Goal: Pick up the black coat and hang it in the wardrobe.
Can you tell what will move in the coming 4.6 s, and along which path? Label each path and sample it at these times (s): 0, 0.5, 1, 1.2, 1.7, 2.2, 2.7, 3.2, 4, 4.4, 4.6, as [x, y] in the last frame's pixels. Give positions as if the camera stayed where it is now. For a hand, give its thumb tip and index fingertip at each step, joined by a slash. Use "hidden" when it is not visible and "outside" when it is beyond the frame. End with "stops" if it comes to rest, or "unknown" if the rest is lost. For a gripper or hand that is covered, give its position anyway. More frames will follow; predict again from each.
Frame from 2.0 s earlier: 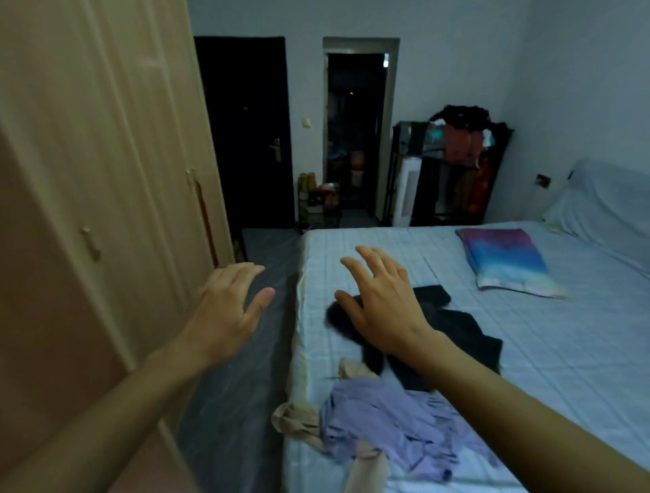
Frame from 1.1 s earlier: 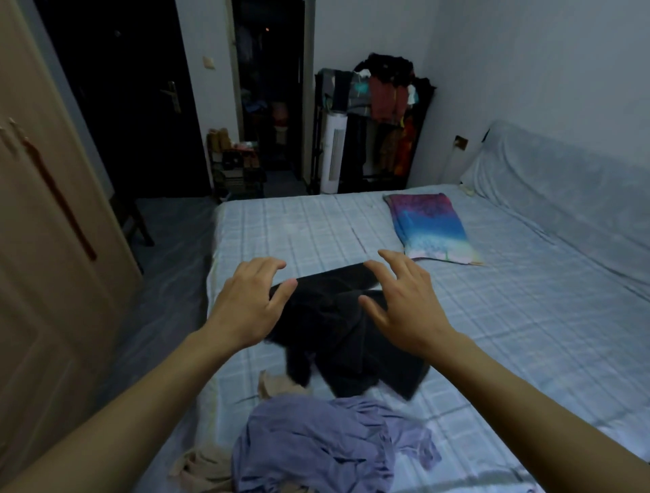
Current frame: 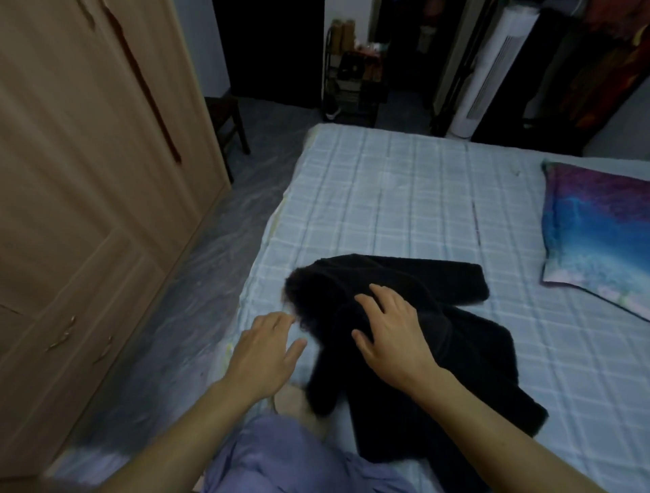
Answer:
black fur coat on a purple hanger: [442, 351] [442, 351] [442, 351] [416, 360] [412, 348] [432, 348] [443, 396] [485, 398] [513, 418] [487, 412] [467, 387]
left hand: [304, 339]/[292, 325] [310, 320]/[306, 318] [318, 340]/[318, 322] [311, 347]/[314, 333] [304, 313]/[307, 312] [323, 286]/[323, 297] [447, 303]/[469, 273] [419, 345]/[474, 286] [540, 383]/[562, 381] [572, 430]/[593, 397] [558, 397]/[629, 375]
right hand: [354, 331]/[358, 294] [325, 327]/[329, 302] [331, 335]/[333, 310] [337, 350]/[336, 322] [344, 342]/[336, 321] [377, 330]/[366, 302] [516, 337]/[509, 334] outside outside unknown

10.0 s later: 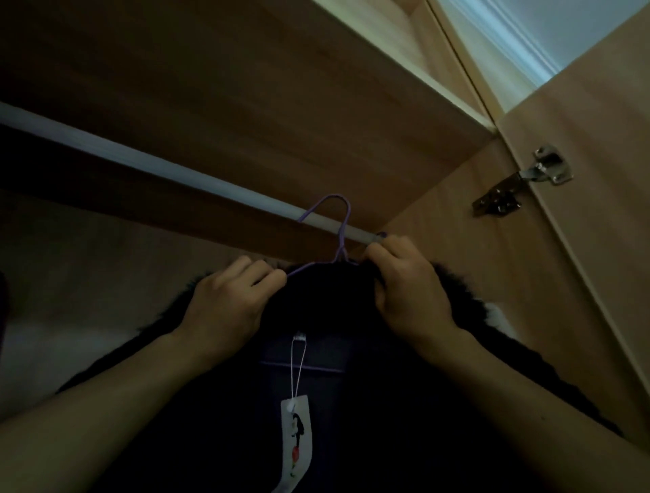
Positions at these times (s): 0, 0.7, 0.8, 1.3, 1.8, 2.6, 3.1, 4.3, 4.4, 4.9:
black fur coat on a purple hanger: [340, 401] [362, 332] [361, 332] [344, 366] [342, 395] [339, 397] [348, 395] [372, 454] stops
left hand: [269, 288]/[277, 282] [309, 265]/[313, 256] [311, 266]/[318, 257] [297, 285]/[305, 279] [268, 325]/[266, 296] [261, 319]/[271, 325] [312, 293]/[320, 289] [315, 348]/[298, 331] [312, 345]/[309, 337] [320, 360]/[321, 343]
right hand: [375, 275]/[369, 270] [364, 229]/[358, 224] [363, 230]/[359, 225] [351, 264]/[347, 253] [359, 328]/[364, 276] [385, 352]/[385, 294] [371, 350]/[360, 278] [345, 382]/[346, 318] [349, 384]/[349, 322] [350, 397]/[346, 334]

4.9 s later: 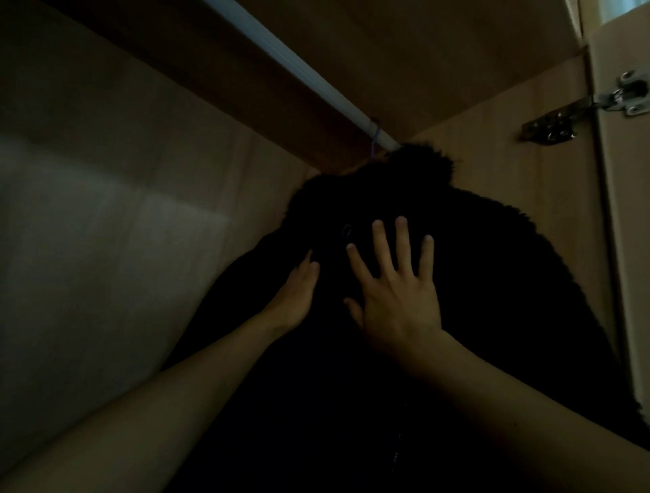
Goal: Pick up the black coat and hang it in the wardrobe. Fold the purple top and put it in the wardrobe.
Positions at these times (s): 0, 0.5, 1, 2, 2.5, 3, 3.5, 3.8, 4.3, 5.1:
left hand: [317, 256]/[317, 244] [302, 389]/[287, 363] outside/[279, 464] outside unknown
right hand: [341, 293]/[350, 236] [305, 434]/[327, 357] outside unknown

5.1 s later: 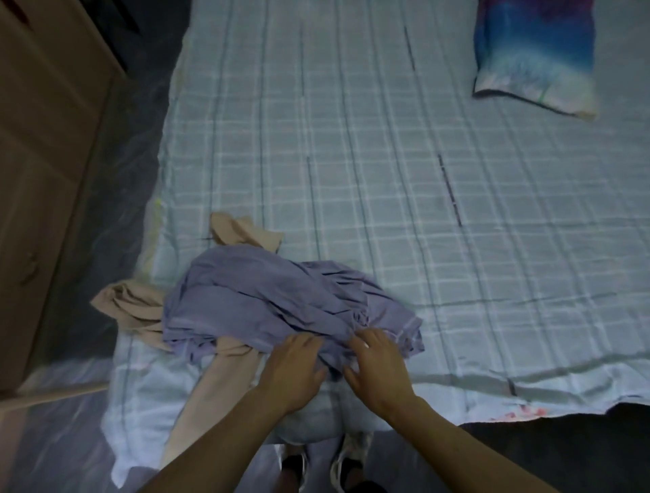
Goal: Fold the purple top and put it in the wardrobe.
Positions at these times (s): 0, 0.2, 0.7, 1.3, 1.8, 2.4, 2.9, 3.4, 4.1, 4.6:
purple top: [284, 303] [282, 304] [284, 309] [301, 316] [310, 260] [331, 285] [295, 318] [307, 291] [367, 264] [385, 264]
left hand: [326, 364]/[321, 349] [321, 372]/[320, 353] [325, 358]/[319, 349] [292, 292]/[292, 290] [201, 144]/[218, 117] [250, 223]/[273, 221] [299, 173]/[312, 171] [284, 151]/[308, 84] [358, 135]/[370, 143] outside
right hand: [345, 372]/[349, 355] [331, 387]/[341, 373] [340, 348]/[341, 353] [374, 269]/[371, 277] [502, 107]/[490, 103] [462, 230]/[460, 231] [297, 305]/[326, 212] [402, 87]/[394, 137] outside outside

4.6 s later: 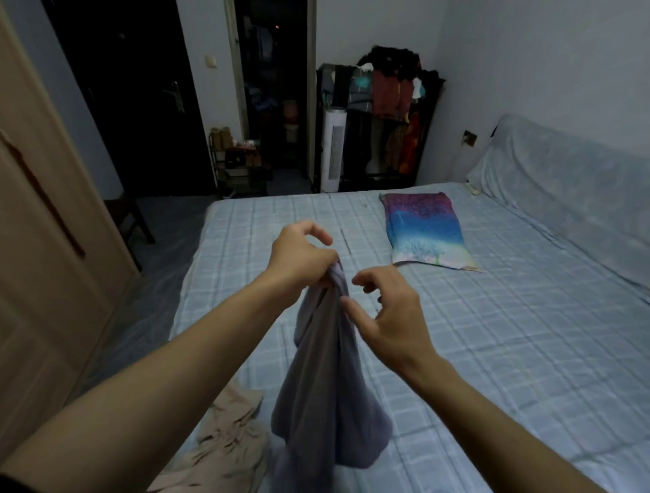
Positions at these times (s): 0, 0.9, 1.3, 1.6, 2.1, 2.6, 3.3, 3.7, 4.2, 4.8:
purple top: [327, 391] [355, 268] [311, 304] [316, 296] [355, 321] [353, 316] [366, 305] [351, 319] [342, 330] [363, 328]
left hand: [330, 260]/[330, 245] [358, 111]/[360, 105] [307, 138]/[310, 133] [272, 157]/[271, 148] [361, 257]/[343, 245] [329, 308]/[348, 251] [320, 249]/[330, 246] [335, 200]/[342, 203] [346, 206]/[347, 208] [379, 263]/[371, 242]
right hand: [346, 300]/[356, 281] [375, 303]/[393, 271] [365, 302]/[364, 308] [370, 257]/[370, 261] [354, 205]/[354, 212] [370, 181]/[369, 189] [399, 195]/[400, 202] [363, 209]/[370, 216] [334, 252]/[336, 252] [388, 213]/[385, 210]

